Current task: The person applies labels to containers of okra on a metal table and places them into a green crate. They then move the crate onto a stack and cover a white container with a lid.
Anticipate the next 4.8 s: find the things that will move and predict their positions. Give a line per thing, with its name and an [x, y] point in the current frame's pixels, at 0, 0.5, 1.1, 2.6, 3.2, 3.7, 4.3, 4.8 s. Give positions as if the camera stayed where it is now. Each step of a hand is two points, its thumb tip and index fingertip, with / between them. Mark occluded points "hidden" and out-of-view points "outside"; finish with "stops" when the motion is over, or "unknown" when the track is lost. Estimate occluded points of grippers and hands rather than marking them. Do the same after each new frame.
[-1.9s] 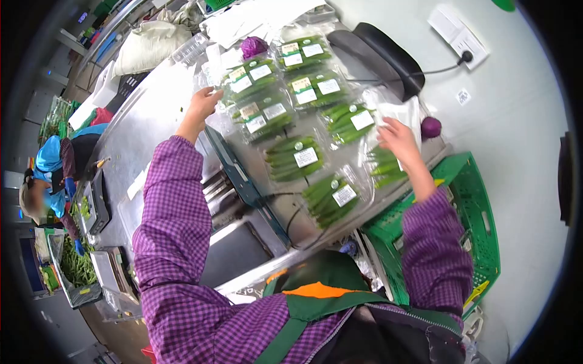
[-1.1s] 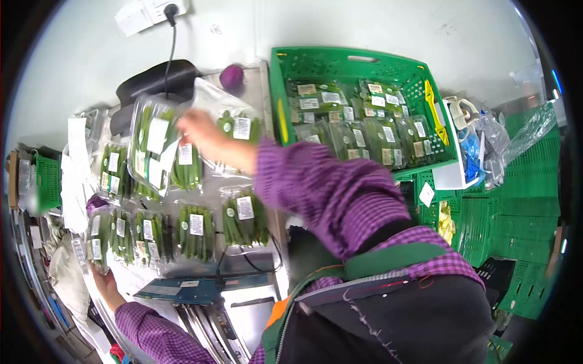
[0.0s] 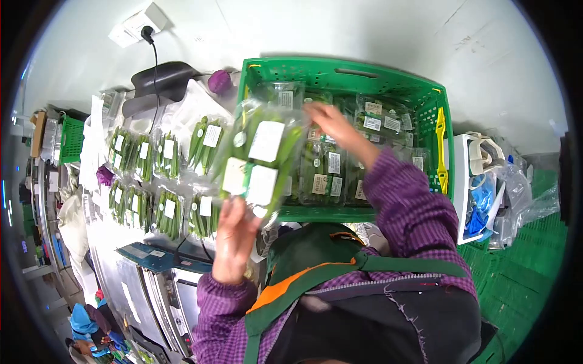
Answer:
clear pack of okra: [260, 159] [336, 121] [329, 115] stops
clear pack of okra: [118, 148] [118, 148] [118, 148] [192, 125] [374, 119] [411, 123] [411, 123] [397, 124]
clear pack of okra: [137, 209] [137, 209] [137, 209] [114, 206] [241, 125] [410, 129] [413, 127] [421, 129]
left hand: [239, 203]/[240, 186] [338, 155]/[332, 152] [236, 215]/[235, 199] [93, 224]/[100, 226] [201, 170]/[208, 159] [381, 150]/[376, 153] [364, 141]/[369, 149] [329, 137]/[341, 145]
right hand: [308, 110]/[305, 109] [358, 113]/[352, 109] [317, 90]/[314, 79] [219, 89]/[210, 95] [389, 102]/[391, 106] [427, 136]/[429, 123] [423, 134]/[427, 122] [393, 136]/[398, 118]

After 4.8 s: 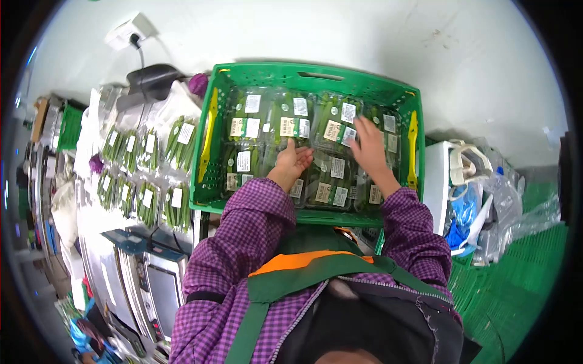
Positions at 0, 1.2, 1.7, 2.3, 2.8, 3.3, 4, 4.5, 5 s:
clear pack of okra: hidden [164, 339] [164, 339] [152, 359] [157, 319] [162, 278] stops
clear pack of okra: hidden [177, 356] [177, 356] [179, 353] outside [167, 321] stops
clear pack of okra: hidden outside outside outside outside outside outside [193, 363] [177, 363]
left hand: [291, 138]/[305, 147] [201, 346]/[199, 344] outside [180, 361]/[183, 360] outside [173, 340]/[168, 334] outside outside outside/[178, 363]
right hand: [355, 138]/[360, 120] [205, 313]/[201, 311] [165, 332]/[169, 325] [155, 360]/[151, 355] [154, 309]/[156, 305] [170, 266]/[175, 265] [235, 255]/[238, 255] [250, 256]/[252, 254] [248, 236]/[250, 234]

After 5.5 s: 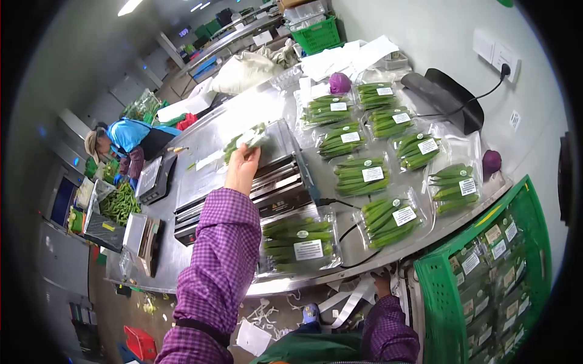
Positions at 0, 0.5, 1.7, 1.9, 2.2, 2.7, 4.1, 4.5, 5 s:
long strip of sticker labels: [360, 296] [351, 295] [329, 335] [317, 341] [284, 346] [276, 347] [215, 294] [200, 316] [225, 309]
green and beige sticker label: hidden hidden hidden hidden hidden hidden [212, 292] [215, 261] [215, 260]
left hand: [250, 150]/[249, 148] [337, 322]/[346, 312] [307, 339]/[309, 338] [278, 340]/[302, 337] [229, 336]/[240, 325] [218, 337]/[227, 327] [195, 286]/[210, 285] [179, 304]/[194, 312] [212, 298]/[227, 303]
right hand: [373, 274]/[385, 267] [364, 289]/[364, 289] [332, 345]/[331, 339] [326, 355]/[320, 351] outside/[340, 356] outside [204, 289]/[204, 286] [207, 256]/[208, 247] [214, 321]/[211, 306]

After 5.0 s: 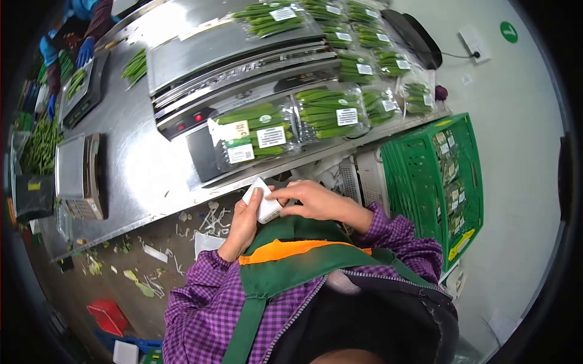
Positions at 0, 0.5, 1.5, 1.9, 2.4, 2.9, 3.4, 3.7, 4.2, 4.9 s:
long strip of sticker labels: [263, 200] [294, 199] [296, 186] [277, 184] [265, 188] [283, 193] [366, 163] [384, 187] [362, 169] [357, 158]
green and beige sticker label: hidden [333, 157] [319, 116] stops
green and beige sticker label: hidden hidden hidden hidden hidden hidden [391, 157] [382, 107] [375, 106] [375, 106]
left hand: [257, 189]/[272, 190] [264, 177]/[280, 180] [284, 176]/[299, 177] [249, 179]/[264, 179] [238, 195]/[270, 197] [277, 183]/[287, 185] [329, 163]/[337, 165] [373, 181]/[382, 191] [359, 163]/[363, 167] [322, 157]/[328, 156]
right hand: [284, 213]/[271, 197] [343, 142]/[342, 135] [319, 199]/[312, 194] [305, 169]/[301, 165] [248, 11]/[251, 2] [308, 146]/[292, 139] [405, 148]/[404, 144] [386, 101]/[386, 94] [387, 127]/[381, 115] [389, 147]/[388, 145]

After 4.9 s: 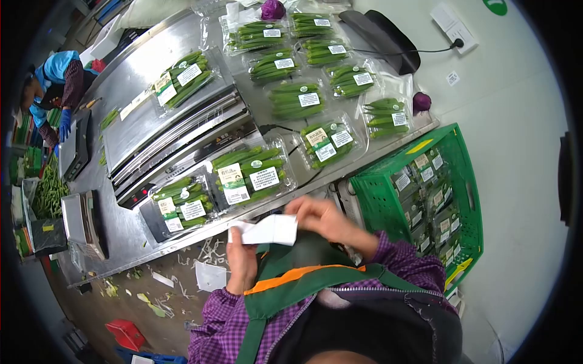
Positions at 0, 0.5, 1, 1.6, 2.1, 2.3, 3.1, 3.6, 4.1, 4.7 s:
long strip of sticker labels: [267, 230] [257, 238] [270, 235] [318, 232] [348, 227] [337, 227] [303, 221] [299, 208] hidden hidden
green and beige sticker label: hidden hidden hidden [390, 157] [379, 119] stops
green and beige sticker label: hidden hidden hidden hidden hidden hidden [344, 176] [341, 81] stops
left hand: [236, 228]/[248, 223] [245, 247]/[270, 254] [260, 221]/[276, 224] [278, 217]/[293, 215] [343, 248]/[357, 250] [334, 231]/[342, 233] [274, 221]/[284, 217] [289, 223]/[290, 224] [158, 247]/[153, 245] [151, 208]/[158, 208]
right hand: [299, 219]/[298, 216] [283, 92]/[286, 84] [300, 209]/[288, 197] [401, 140]/[399, 135] [385, 121]/[386, 112] [374, 166]/[365, 152] [359, 154]/[355, 151] [343, 72]/[345, 67] [323, 114]/[323, 103] [323, 100]/[333, 102]

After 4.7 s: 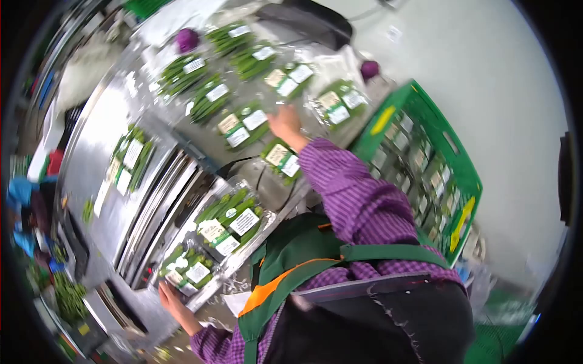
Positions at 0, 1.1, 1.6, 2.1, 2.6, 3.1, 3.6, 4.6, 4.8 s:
clear pack of okra: [231, 221] [231, 221] [231, 221] [231, 221] [231, 221] [243, 215] [244, 176] [422, 157] [443, 169]
clear pack of okra: [187, 268] [278, 219] [428, 195] [428, 218] stops
clear pack of okra: [244, 125] [398, 183] [394, 181] [390, 178] stops
clear pack of okra: [284, 160] [284, 160] [284, 160] [285, 158] [286, 157] [277, 159] [380, 148] [388, 153] [389, 154]
left hand: [161, 284]/[167, 281] [248, 225]/[252, 197] [429, 178]/[425, 174] [439, 225]/[436, 213] [235, 248]/[221, 244] [214, 234]/[215, 234] [226, 217]/[231, 200] [415, 174]/[412, 169] [413, 183]/[415, 159]
right hand: [268, 116]/[279, 112] [407, 206]/[403, 201] [452, 210]/[442, 206] [442, 219]/[446, 209] [301, 150]/[304, 138] [302, 140]/[310, 137] [423, 147]/[415, 141] [441, 169]/[428, 164] [460, 182]/[452, 176]

